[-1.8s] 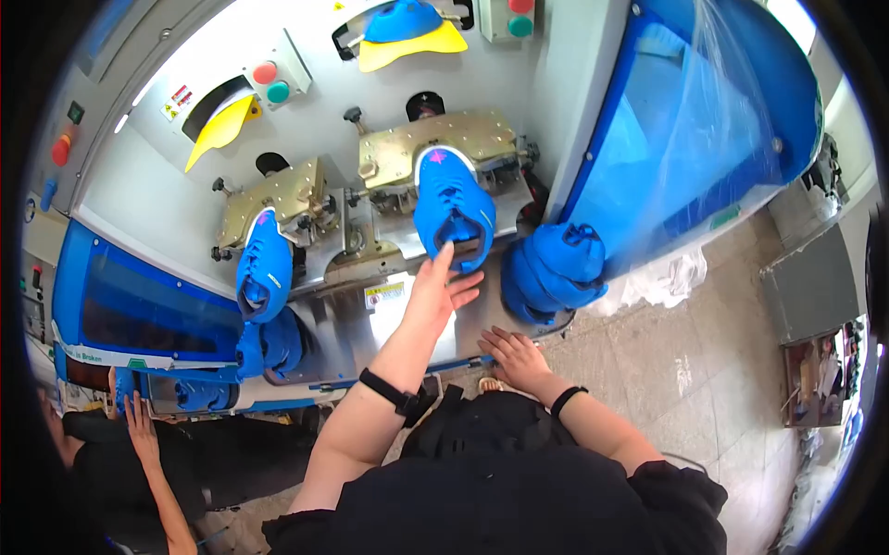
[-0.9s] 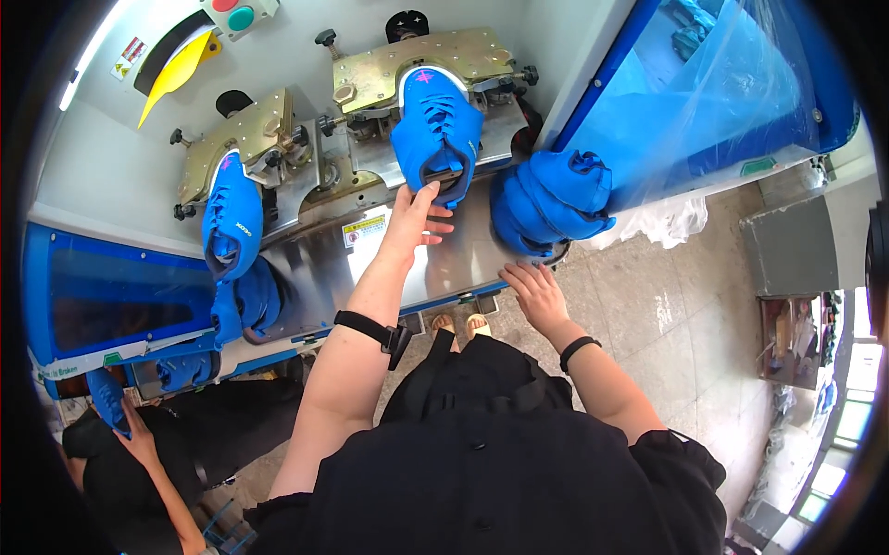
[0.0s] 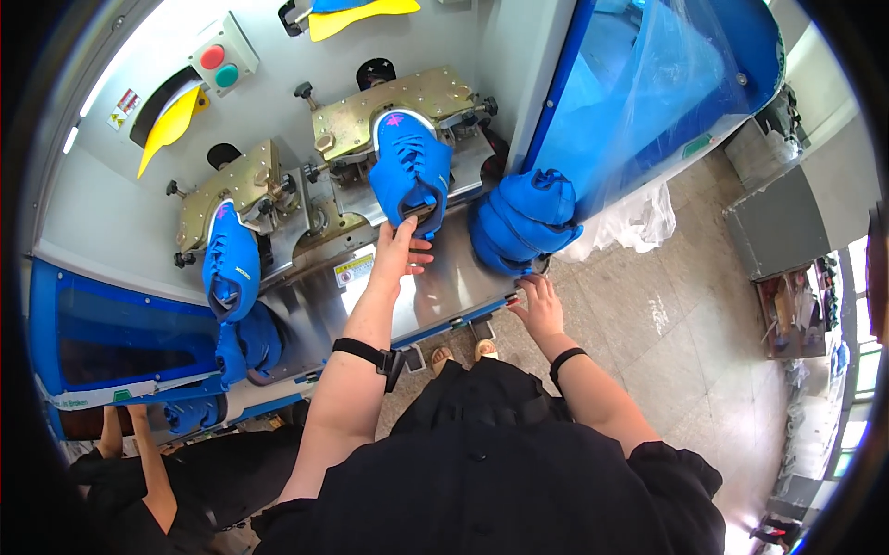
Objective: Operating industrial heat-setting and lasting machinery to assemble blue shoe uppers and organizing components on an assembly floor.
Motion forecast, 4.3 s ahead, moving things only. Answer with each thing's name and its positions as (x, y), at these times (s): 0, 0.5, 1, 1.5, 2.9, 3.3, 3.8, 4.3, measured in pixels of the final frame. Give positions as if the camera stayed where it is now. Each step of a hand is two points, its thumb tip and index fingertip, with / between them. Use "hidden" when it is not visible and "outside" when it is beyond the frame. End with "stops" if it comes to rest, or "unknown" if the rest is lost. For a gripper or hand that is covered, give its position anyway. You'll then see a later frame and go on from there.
blue shoe upper: (410, 172) (400, 176) (421, 165) (421, 160) (378, 301) (336, 306) (307, 318) (308, 320)
blue shoe upper: (344, 4) (344, 4) (344, 4) (344, 4) (344, 4) (344, 4) outside (366, 83)
left hand: (412, 217)/(410, 222) (410, 220)/(406, 230) (431, 205)/(423, 214) (432, 205)/(424, 213) (370, 353)/(347, 325) (331, 340)/(335, 338) (304, 359)/(293, 355) (383, 274)/(388, 269)
right hand: (514, 309)/(520, 281) (511, 311)/(514, 283) (519, 298)/(527, 273) (519, 297)/(527, 273) (350, 250)/(346, 260) (337, 201)/(331, 193) outside (381, 140)/(394, 135)

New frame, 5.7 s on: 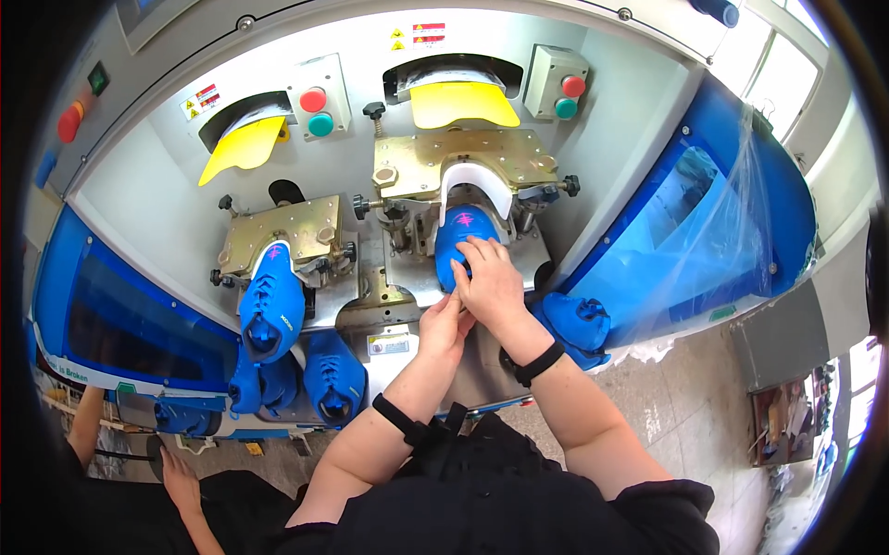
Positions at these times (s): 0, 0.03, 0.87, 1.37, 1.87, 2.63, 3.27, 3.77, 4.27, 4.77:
blue shoe upper: (333, 376) (333, 376) (333, 376) (333, 376) (333, 376) (333, 376) (333, 376) (331, 375) (296, 390) (266, 303)
left hand: (456, 285)/(465, 284) (457, 286)/(465, 284) (462, 287)/(470, 289) (467, 290)/(476, 299) (466, 352)/(446, 347) (469, 426)/(440, 390) (469, 430)/(443, 393) (354, 417)/(340, 409) (322, 460)/(314, 452) (279, 366)/(267, 349)
right hand: (456, 264)/(463, 245) (457, 265)/(464, 245) (459, 267)/(465, 246) (463, 271)/(463, 250) (457, 301)/(457, 245) (474, 311)/(466, 274) (462, 330)/(464, 270) (473, 316)/(478, 271) (428, 377)/(417, 355) (405, 431)/(378, 396)

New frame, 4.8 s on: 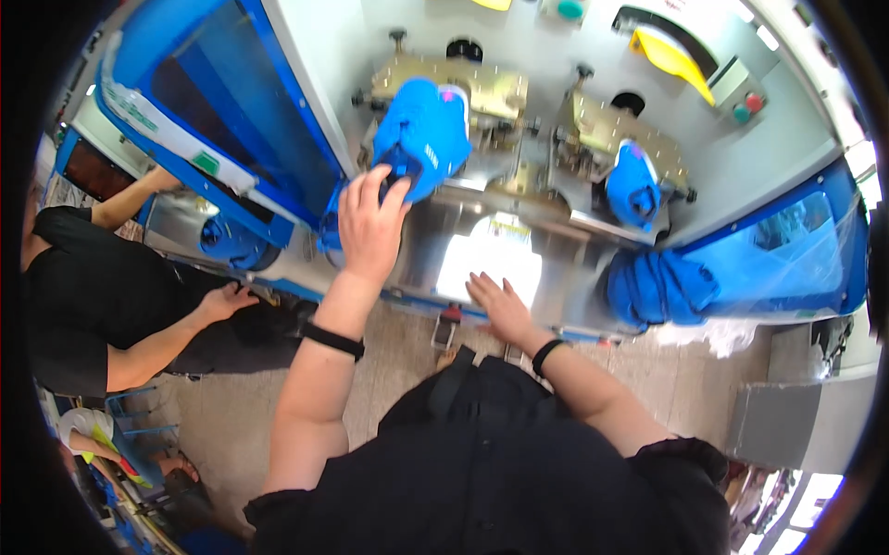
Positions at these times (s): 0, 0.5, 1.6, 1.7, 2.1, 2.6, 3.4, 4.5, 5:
blue shoe upper: (420, 136) (411, 137) outside outside outside outside outside hidden hidden
blue shoe upper: (453, 122) (446, 121) outside outside outside hidden hidden hidden hidden
left hand: (403, 208)/(404, 182) (412, 210)/(410, 186) outside outside outside outside outside outside (492, 503)/(487, 485)
right hand: (477, 328)/(468, 282) (451, 313)/(452, 275) outside outside outside outside outside (570, 517)/(569, 516) (563, 483)/(563, 481)

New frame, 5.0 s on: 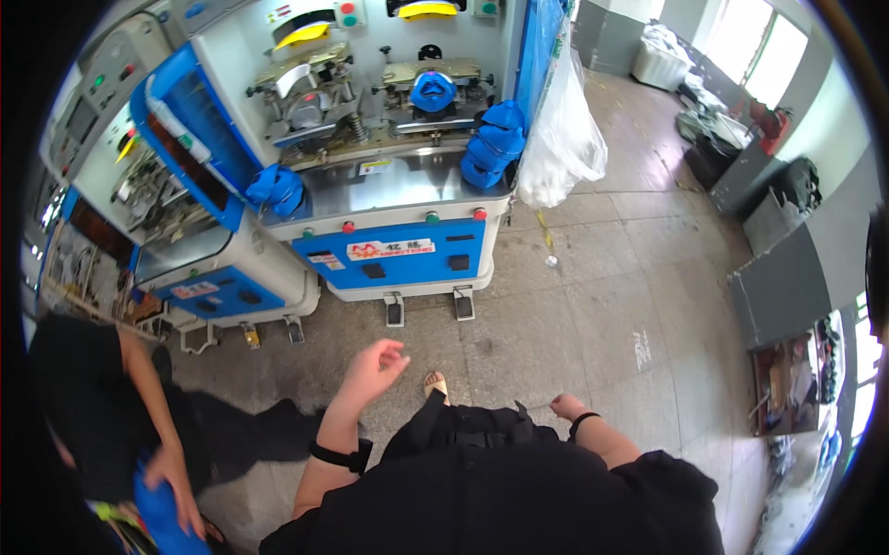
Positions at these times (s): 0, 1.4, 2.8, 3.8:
blue shoe upper: (432, 92) (437, 90) (442, 69) (481, 119)
stack of blue shoe uppers: (493, 144) (493, 144) (493, 144) (483, 189)
left hand: (408, 365)/(401, 350) (429, 108)/(427, 115) (431, 99)/(468, 109) (452, 135)/(454, 133)
right hand: (547, 405)/(550, 406) (476, 258)/(475, 257) (521, 174)/(520, 172) (506, 182)/(498, 194)

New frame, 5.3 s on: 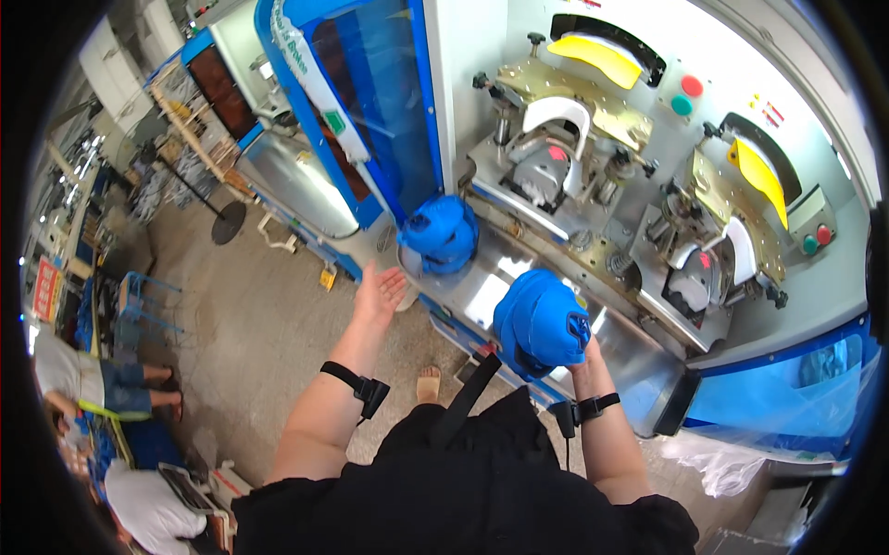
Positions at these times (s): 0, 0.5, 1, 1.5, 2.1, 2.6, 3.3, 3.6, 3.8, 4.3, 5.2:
stack of blue shoe uppers: (542, 322) (518, 302) (487, 313) (378, 387) (321, 540) outside outside outside outside outside hidden
stack of blue shoe uppers: (439, 233) (466, 249) (409, 293) (318, 444) outside outside outside outside outside outside hidden
left hand: (378, 258)/(403, 270) (449, 237)/(458, 257) (394, 285)/(423, 292) (303, 462)/(319, 434) outside outside outside outside outside outside unknown
right hand: (570, 300)/(550, 300) (537, 274)/(526, 277) (491, 283)/(476, 289) (368, 374)/(370, 389) (306, 526)/(318, 532) outside outside outside outside outside unknown

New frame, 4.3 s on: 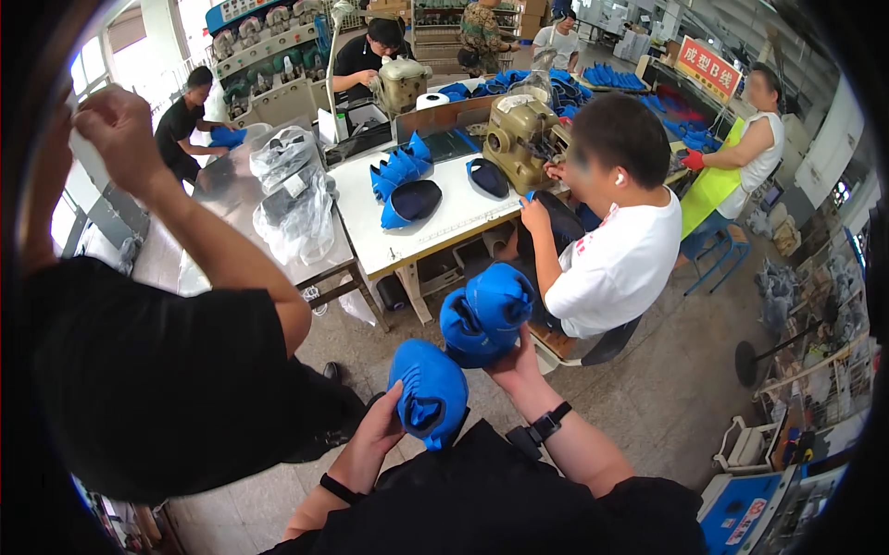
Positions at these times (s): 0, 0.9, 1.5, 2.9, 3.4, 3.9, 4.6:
stack of blue shoe uppers: (486, 315) (431, 139) (438, 147) (438, 147) (438, 147) (438, 147) hidden
stack of blue shoe uppers: (428, 393) (341, 271) (384, 187) (425, 219) (415, 206) (392, 185) hidden
left hand: (397, 380)/(421, 382) (313, 272)/(336, 276) (371, 176)/(370, 191) (392, 226)/(376, 228) (414, 230)/(396, 214) (371, 304)/(362, 310) outside
right hand: (524, 318)/(490, 317) (441, 125)/(450, 131) (391, 160)/(391, 163) (436, 155)/(453, 156) (436, 211)/(446, 214) (369, 234)/(380, 231) (316, 479)/(308, 474)

